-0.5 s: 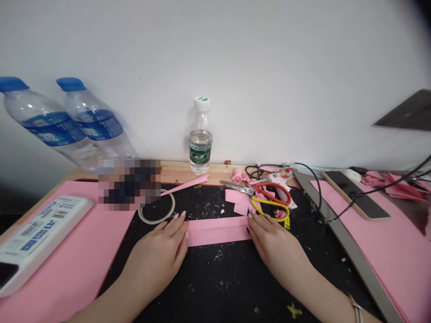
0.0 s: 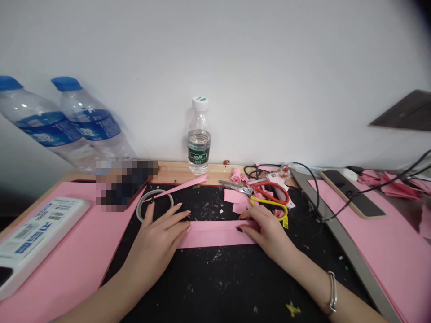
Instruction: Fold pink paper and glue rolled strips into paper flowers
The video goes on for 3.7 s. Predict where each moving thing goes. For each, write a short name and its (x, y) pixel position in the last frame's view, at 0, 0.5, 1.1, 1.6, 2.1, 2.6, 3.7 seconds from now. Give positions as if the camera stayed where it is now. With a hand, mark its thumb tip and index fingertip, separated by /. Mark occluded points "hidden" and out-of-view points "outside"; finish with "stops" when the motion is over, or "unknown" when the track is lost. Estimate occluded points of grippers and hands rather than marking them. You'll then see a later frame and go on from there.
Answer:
left hand: (183, 227)/(190, 227) (177, 229)/(193, 228) (180, 245)/(198, 243) (203, 256)/(217, 239) (193, 252)/(204, 233) (189, 243)/(198, 236) (183, 249)/(200, 247)
right hand: (242, 223)/(241, 221) (246, 223)/(240, 228) (253, 238)/(236, 231) (225, 265)/(215, 231) (242, 248)/(228, 227) (249, 226)/(243, 215) (251, 244)/(235, 238)

